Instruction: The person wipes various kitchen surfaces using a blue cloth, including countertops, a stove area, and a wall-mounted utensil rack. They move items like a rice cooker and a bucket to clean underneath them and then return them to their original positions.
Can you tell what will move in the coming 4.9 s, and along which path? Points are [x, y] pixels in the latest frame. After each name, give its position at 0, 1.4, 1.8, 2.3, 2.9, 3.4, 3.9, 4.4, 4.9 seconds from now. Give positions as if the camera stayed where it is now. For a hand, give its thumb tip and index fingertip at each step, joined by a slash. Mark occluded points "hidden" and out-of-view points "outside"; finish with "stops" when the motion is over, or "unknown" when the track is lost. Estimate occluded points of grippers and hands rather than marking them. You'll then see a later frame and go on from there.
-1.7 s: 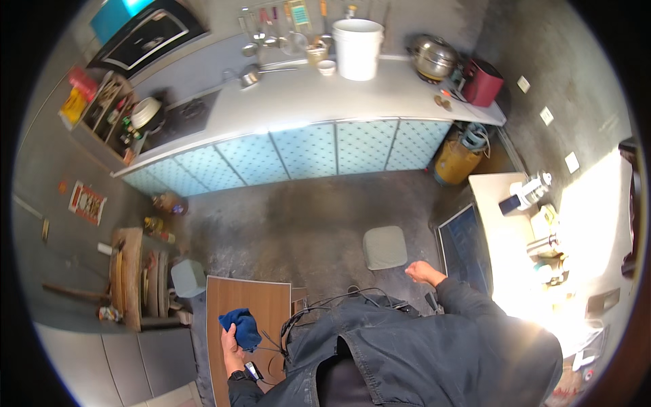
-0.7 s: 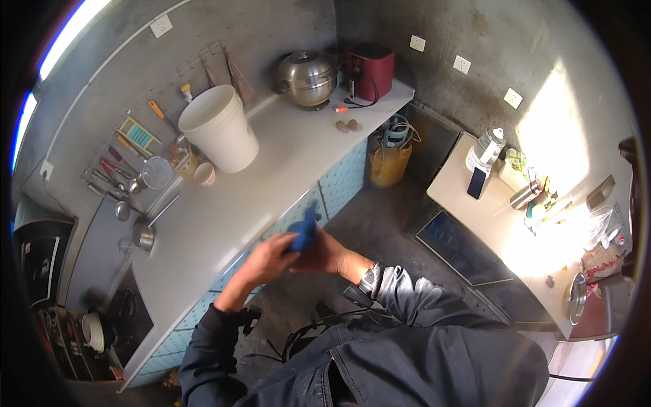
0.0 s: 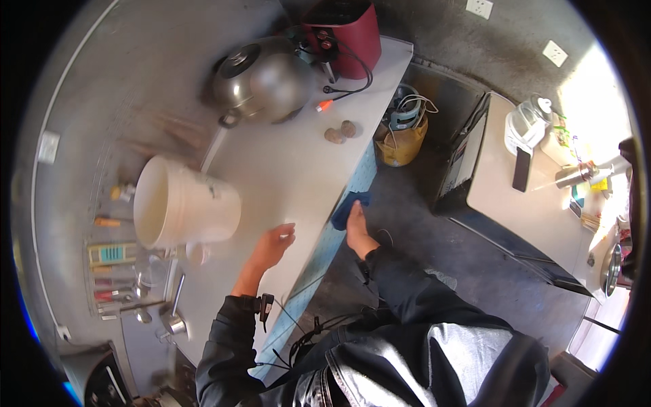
blue cloth: [349, 209] [321, 201] [356, 212] [377, 219] [389, 211] [398, 205] [367, 171] [393, 161] [380, 96]
pair of small round brown tubers: [340, 132] [337, 134] [474, 148] [516, 171] [538, 169] [540, 166] [540, 166] [540, 166] hidden
left hand: [292, 236]/[291, 226] [340, 142]/[338, 128] [477, 157]/[475, 146] [514, 183]/[514, 169] [535, 179]/[535, 163] [504, 182]/[509, 176] [349, 139]/[350, 135] [333, 156]/[334, 140] [337, 162]/[336, 146]
right hand: [354, 199]/[352, 202] [321, 198]/[333, 193] [358, 196]/[357, 197] [381, 198]/[377, 196] [407, 207]/[402, 208] [405, 189]/[401, 187] [368, 165]/[365, 173] [400, 161]/[392, 165] [380, 101]/[386, 92]

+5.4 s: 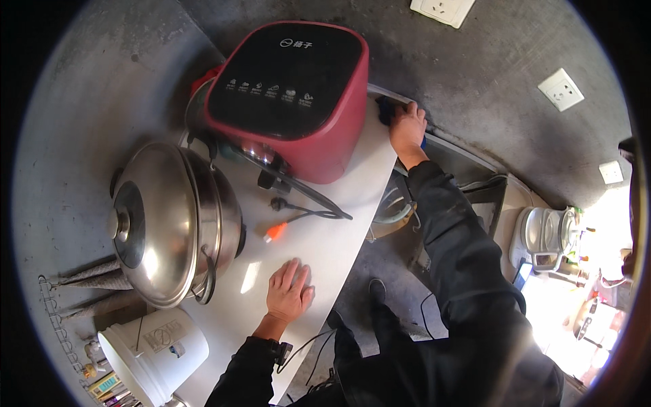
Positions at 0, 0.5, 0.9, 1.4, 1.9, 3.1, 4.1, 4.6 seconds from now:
blue cloth: [393, 112] [346, 199] [384, 119] [340, 265] [356, 162] [314, 204] [258, 342] [252, 284]
left hand: [309, 289]/[306, 268] [305, 286]/[300, 266] [310, 289]/[306, 268] [301, 281]/[297, 264] [293, 278]/[292, 265] [268, 346]/[253, 331] [278, 344]/[271, 333] [271, 280]/[251, 263]
right hand: [393, 119]/[396, 112] [354, 204]/[355, 192] [386, 127]/[387, 115] [341, 280]/[334, 263] [361, 165]/[358, 151] [313, 210]/[313, 196] [316, 241]/[319, 216] [331, 232]/[338, 208]

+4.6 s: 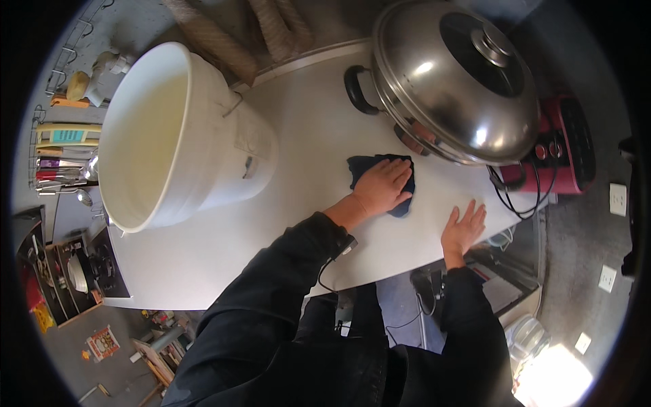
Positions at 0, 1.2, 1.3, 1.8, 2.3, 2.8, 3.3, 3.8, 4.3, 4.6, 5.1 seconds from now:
blue cloth: [380, 181] [283, 98] [286, 108] [343, 236] [302, 112] [239, 225] [362, 218] [249, 172] [251, 144] [239, 187] [237, 95]
left hand: [401, 195]/[405, 168] [288, 88]/[275, 84] [298, 101]/[284, 93] [365, 264]/[357, 231] [316, 108]/[297, 95] [246, 221]/[233, 209] [374, 228]/[369, 202] [264, 181]/[265, 167] [264, 159]/[262, 149] [249, 197]/[251, 184] [257, 101]/[251, 102]

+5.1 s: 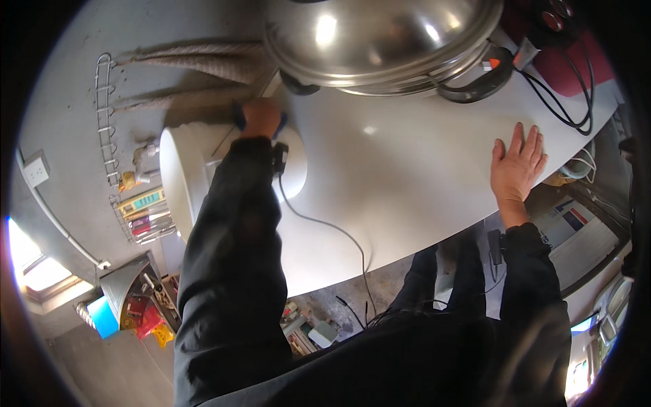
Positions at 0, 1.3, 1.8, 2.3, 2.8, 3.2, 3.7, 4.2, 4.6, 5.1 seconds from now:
blue cloth: [256, 115] [411, 181] [315, 250] [357, 219] [356, 224] [496, 147] [438, 204] [303, 260] [373, 200] [301, 209]
left hand: [275, 112]/[272, 114] [435, 198]/[435, 183] [332, 250]/[323, 237] [360, 233]/[355, 216] [328, 272]/[301, 255] [322, 269]/[296, 251] [322, 272]/[296, 254] [308, 301]/[300, 288] [328, 348]/[328, 346] [350, 358]/[351, 357]
right hand: [500, 140]/[519, 122] [510, 135]/[527, 118] [521, 129]/[537, 113] [389, 219]/[377, 195] [347, 253]/[333, 232] [483, 161]/[478, 133] [425, 219]/[418, 199] [305, 275]/[292, 266] [360, 205]/[362, 182] [305, 225]/[292, 204]

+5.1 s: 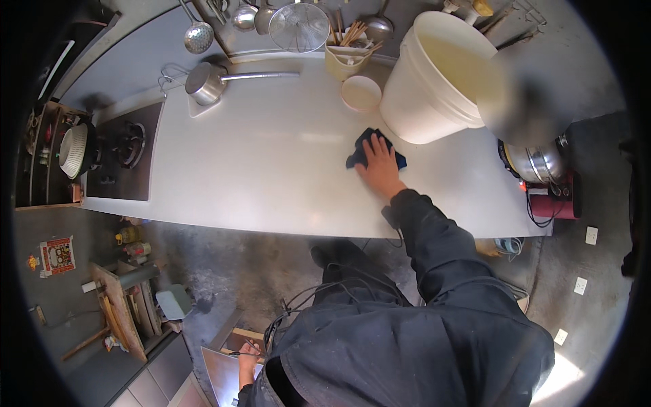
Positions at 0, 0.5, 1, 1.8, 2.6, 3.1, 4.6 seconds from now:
blue cloth: [374, 152] [381, 131] [290, 180] [309, 78] [272, 78] [236, 162] [337, 210]
left hand: [256, 345]/[256, 344] [257, 343]/[257, 341] [261, 335]/[258, 330] [271, 349]/[267, 346] [209, 292]/[207, 284] [210, 286]/[209, 279] [201, 292]/[201, 285]
right hand: [359, 166]/[366, 141] [370, 139]/[377, 119] [281, 204]/[271, 189] [295, 83]/[299, 69] [263, 87]/[268, 73] [240, 184]/[232, 168] [322, 220]/[325, 200]

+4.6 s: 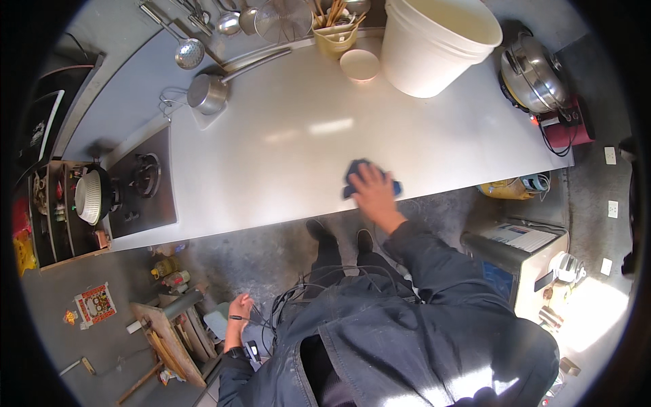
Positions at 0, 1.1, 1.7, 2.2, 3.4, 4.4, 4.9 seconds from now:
blue cloth: [368, 180] [422, 121] [382, 134] [397, 166] [427, 148] stops
left hand: [249, 301]/[247, 294] [241, 317]/[241, 311] [231, 285]/[233, 280] [236, 245]/[237, 235] [275, 185]/[269, 153] [320, 191]/[328, 167] [303, 266]/[308, 257]
right hand: [355, 196]/[353, 176] [407, 116]/[413, 105] [362, 142]/[367, 122] [384, 174]/[390, 155] [381, 171]/[384, 174] [409, 201]/[414, 205] [411, 156]/[430, 137]

